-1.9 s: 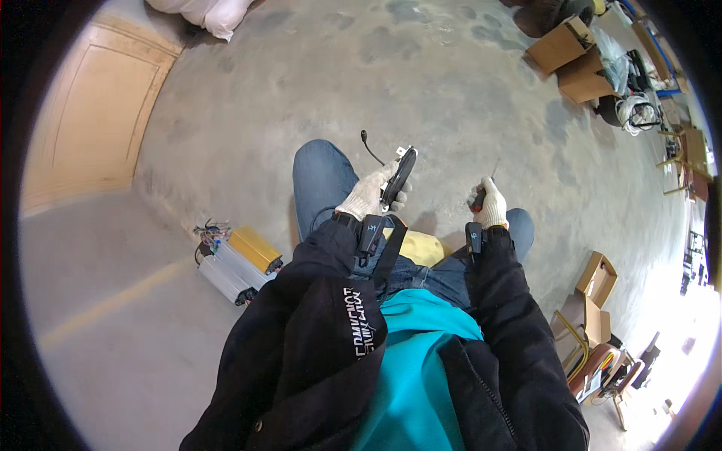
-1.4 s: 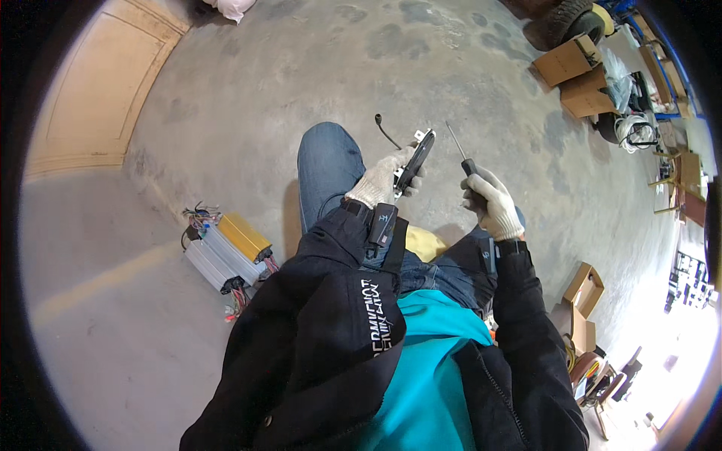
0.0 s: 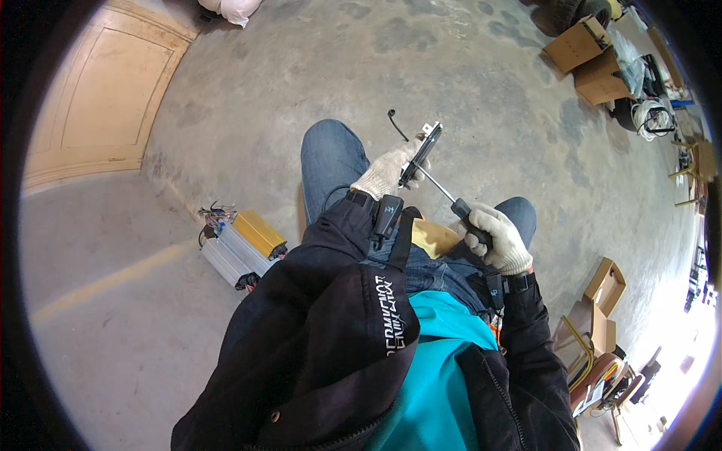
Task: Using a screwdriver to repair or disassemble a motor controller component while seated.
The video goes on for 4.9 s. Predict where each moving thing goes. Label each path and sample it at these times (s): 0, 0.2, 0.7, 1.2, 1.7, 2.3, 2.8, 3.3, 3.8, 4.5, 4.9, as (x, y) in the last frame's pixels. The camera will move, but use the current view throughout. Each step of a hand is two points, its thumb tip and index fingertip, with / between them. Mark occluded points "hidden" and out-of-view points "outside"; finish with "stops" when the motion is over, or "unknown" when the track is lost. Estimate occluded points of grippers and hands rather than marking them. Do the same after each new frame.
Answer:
black electronic module with metal bracket and cable: (421, 154) (419, 156) (414, 152) (413, 152) (414, 152) (412, 151) (413, 153) (413, 153) (410, 155) (394, 160) (396, 151)
screwdriver with black and red handle: (457, 204) (455, 205) (460, 187) (458, 186) (459, 187) (455, 186) (457, 188) (459, 185) (456, 186) (448, 190) (450, 180)
left hand: (415, 138)/(424, 158) (414, 141)/(422, 159) (409, 138)/(416, 151) (410, 138)/(417, 155) (413, 140)/(417, 153) (411, 139)/(416, 155) (410, 140)/(414, 153) (412, 140)/(414, 152) (410, 143)/(413, 154) (393, 142)/(395, 157) (396, 133)/(395, 151)
right hand: (476, 216)/(461, 211) (471, 218)/(457, 211) (507, 185)/(483, 190) (491, 187)/(479, 188) (497, 186)/(479, 186) (493, 186)/(476, 192) (492, 187)/(477, 193) (494, 187)/(480, 188) (492, 188)/(479, 185) (487, 187)/(466, 199) (477, 186)/(470, 180)

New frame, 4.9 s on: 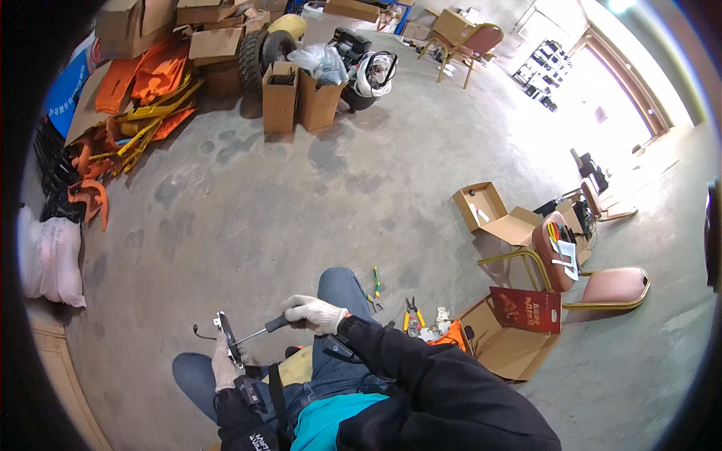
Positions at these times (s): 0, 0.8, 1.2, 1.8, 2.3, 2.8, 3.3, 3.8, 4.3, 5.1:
left hand: (217, 331)/(230, 340) (220, 336)/(231, 345) (234, 331)/(242, 335) (233, 330)/(243, 330) (234, 329)/(244, 332) (234, 330)/(246, 335) (227, 325)/(240, 330) (227, 328)/(237, 327) stops
right hand: (286, 313)/(283, 310) (283, 304)/(286, 319) (296, 309)/(292, 305) (296, 303)/(291, 305) (297, 302)/(292, 304) (298, 307)/(294, 307) (294, 303)/(291, 303) (297, 303)/(291, 302) (294, 299)/(290, 307) (259, 333)/(268, 331)

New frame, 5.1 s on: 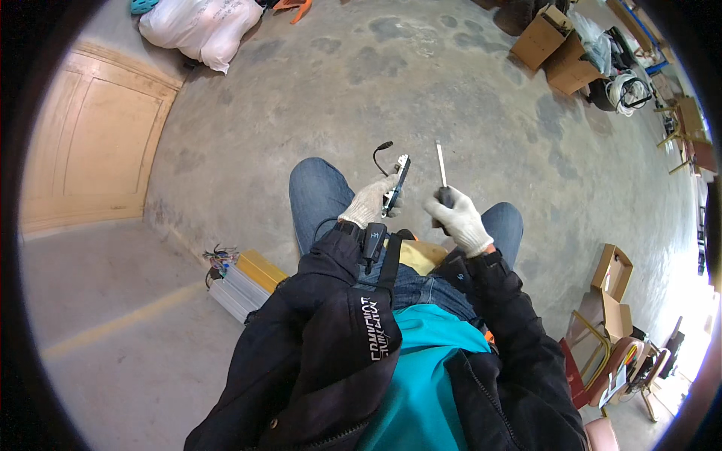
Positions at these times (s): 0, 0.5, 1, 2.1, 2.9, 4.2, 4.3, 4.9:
screwdriver with black and red handle: (444, 191) (404, 190) (410, 188) (402, 193) (439, 191) (453, 200) (451, 203) (432, 224)
left hand: (394, 176)/(400, 183) (395, 177)/(402, 190) (397, 181)/(404, 188) (402, 185)/(404, 193) (396, 170)/(398, 184) (382, 161)/(398, 172) stops
right hand: (428, 201)/(433, 206) (401, 200)/(408, 190) (405, 200)/(408, 190) (403, 202)/(411, 195) (435, 200)/(436, 196) (470, 217)/(462, 203) (469, 221)/(460, 207) (453, 237)/(443, 225)

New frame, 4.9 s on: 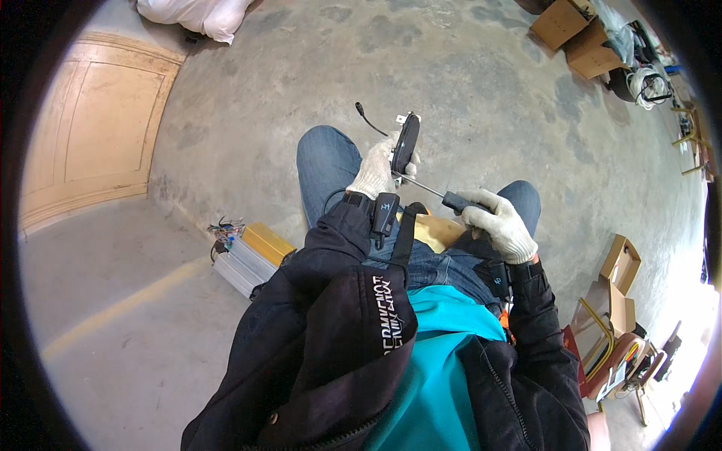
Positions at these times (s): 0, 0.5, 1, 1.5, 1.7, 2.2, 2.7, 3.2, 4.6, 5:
screwdriver with black and red handle: (447, 198) (449, 199) (446, 195) (452, 188) (450, 191) (452, 189) (452, 189) stops
right hand: (470, 214)/(458, 200) (471, 212)/(460, 203) (474, 203)/(467, 192) (487, 188)/(480, 182) (488, 187)/(479, 183) (488, 184)/(478, 184) (489, 183)/(477, 185) (493, 181)/(479, 187) (487, 177)/(476, 178) (492, 176)/(481, 172)

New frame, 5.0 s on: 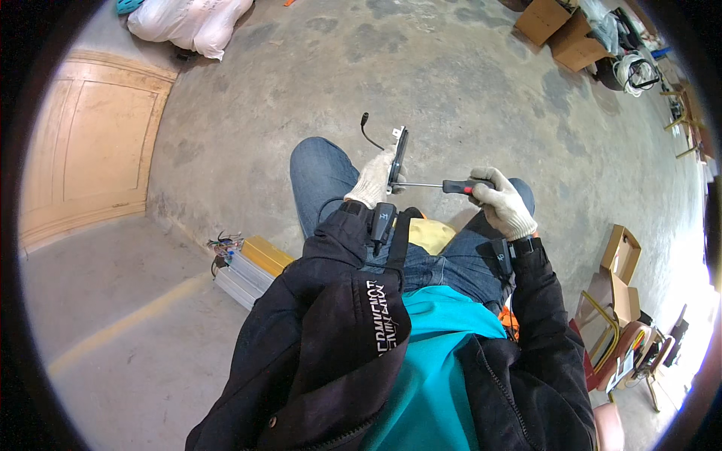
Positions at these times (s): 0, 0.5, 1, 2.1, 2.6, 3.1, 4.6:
screwdriver with black and red handle: (446, 186) (445, 187) (445, 187) (445, 187) (460, 166) (403, 182) (469, 164)
right hand: (481, 176)/(470, 172) (479, 177)/(469, 178) (479, 176)/(468, 178) (477, 186)/(472, 179) (476, 188)/(463, 176) (403, 189)/(401, 173) (454, 176)/(457, 178)

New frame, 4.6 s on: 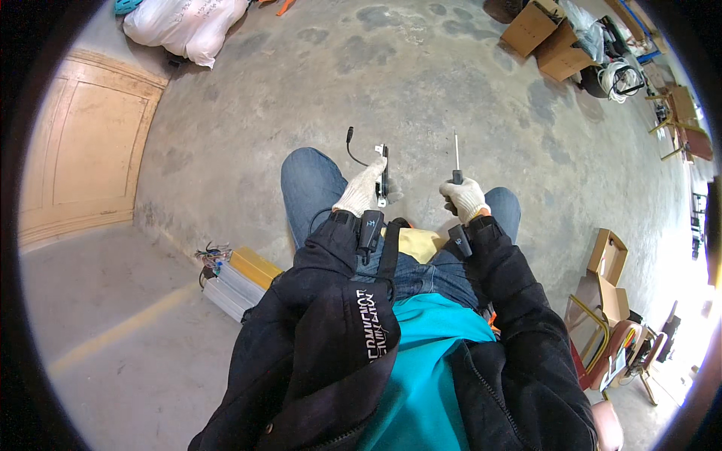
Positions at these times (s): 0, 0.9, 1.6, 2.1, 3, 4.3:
black electronic module with metal bracket and cable: (382, 175) (386, 175) (408, 186) (420, 164) (411, 172) (383, 163)
screwdriver with black and red handle: (457, 175) (480, 172) (452, 164) (465, 161) (445, 174) (412, 177)
left hand: (380, 158)/(388, 169) (380, 159)/(391, 169) (399, 166)/(418, 183) (396, 159)/(406, 157) (396, 166)/(400, 170) (359, 139)/(397, 147)
right hand: (442, 186)/(444, 189) (463, 173)/(464, 177) (433, 173)/(426, 164) (446, 166)/(445, 170) (431, 180)/(428, 185) (400, 181)/(393, 190)

